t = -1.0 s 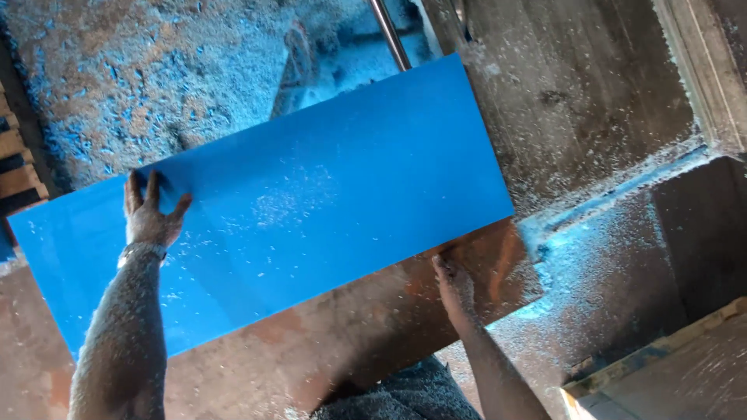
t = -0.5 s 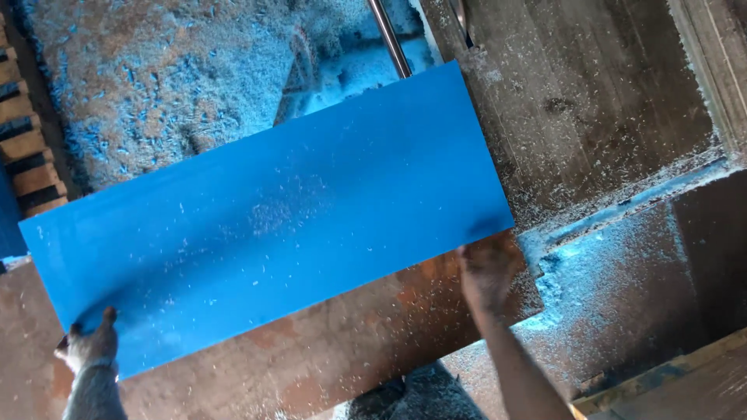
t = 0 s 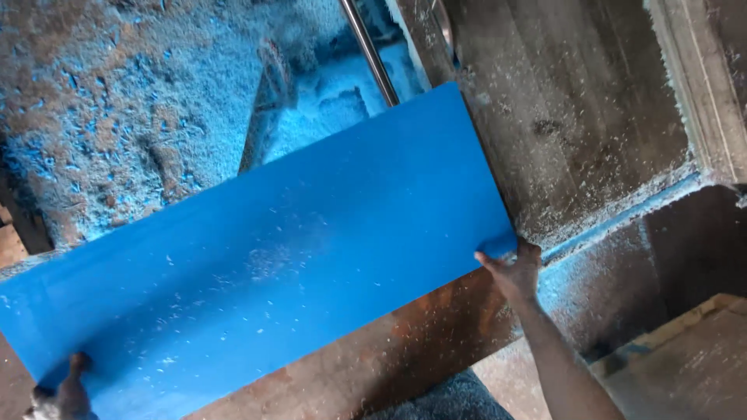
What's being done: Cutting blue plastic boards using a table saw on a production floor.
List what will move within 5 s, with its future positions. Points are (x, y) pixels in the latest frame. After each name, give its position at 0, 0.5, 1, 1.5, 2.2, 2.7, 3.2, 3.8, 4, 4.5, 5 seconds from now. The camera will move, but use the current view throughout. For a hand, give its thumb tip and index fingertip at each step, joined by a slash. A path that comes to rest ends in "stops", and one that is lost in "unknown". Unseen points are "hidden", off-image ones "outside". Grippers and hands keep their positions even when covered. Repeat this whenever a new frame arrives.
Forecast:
large blue plastic board: (266, 262) (359, 216) (408, 190) (432, 182) (427, 177) (449, 165) (440, 173) (442, 165) (459, 153) (456, 138) (457, 135)
left hand: (84, 355)/(39, 384) (183, 323)/(163, 342) (231, 306)/(212, 327) (246, 296)/(216, 318) (238, 300)/(222, 309) (271, 283)/(242, 303) (275, 273)/(245, 291) (284, 268)/(237, 285) (337, 270)/(272, 271) (421, 258)/(389, 239) (415, 256)/(386, 234)
right hand: (474, 260)/(513, 241) (549, 197)/(584, 180) (592, 119)/(622, 111) (633, 74)/(631, 86) (634, 108)/(644, 106) (658, 138)/(645, 166) (656, 152)/(634, 174) (640, 156)/(643, 169) (615, 167)/(646, 154) (563, 179)/(575, 139) (566, 175)/(579, 136)

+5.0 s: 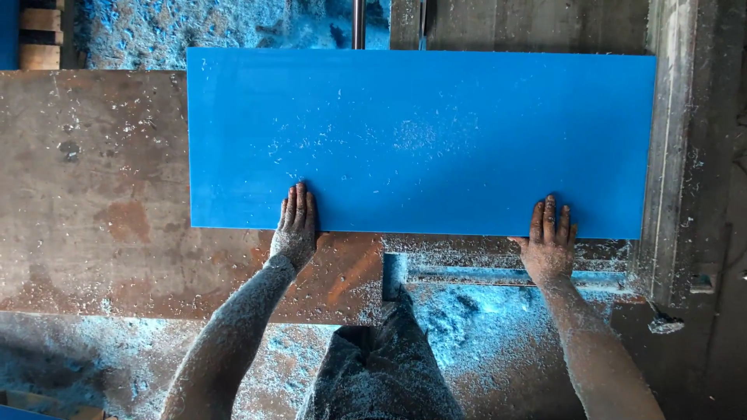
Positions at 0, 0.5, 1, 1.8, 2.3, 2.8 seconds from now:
large blue plastic board: (418, 141) (415, 134) (414, 122) (417, 101) (412, 95) (403, 90)
left hand: (325, 229)/(306, 193) (320, 219)/(305, 187) (323, 215)/(301, 177) (321, 195)/(297, 156) (316, 186)/(290, 146) (308, 173)/(279, 131)
right hand: (509, 237)/(538, 205) (509, 227)/(539, 196) (507, 218)/(538, 185) (507, 198)/(537, 165) (505, 187)/(533, 152) (501, 174)/(533, 136)

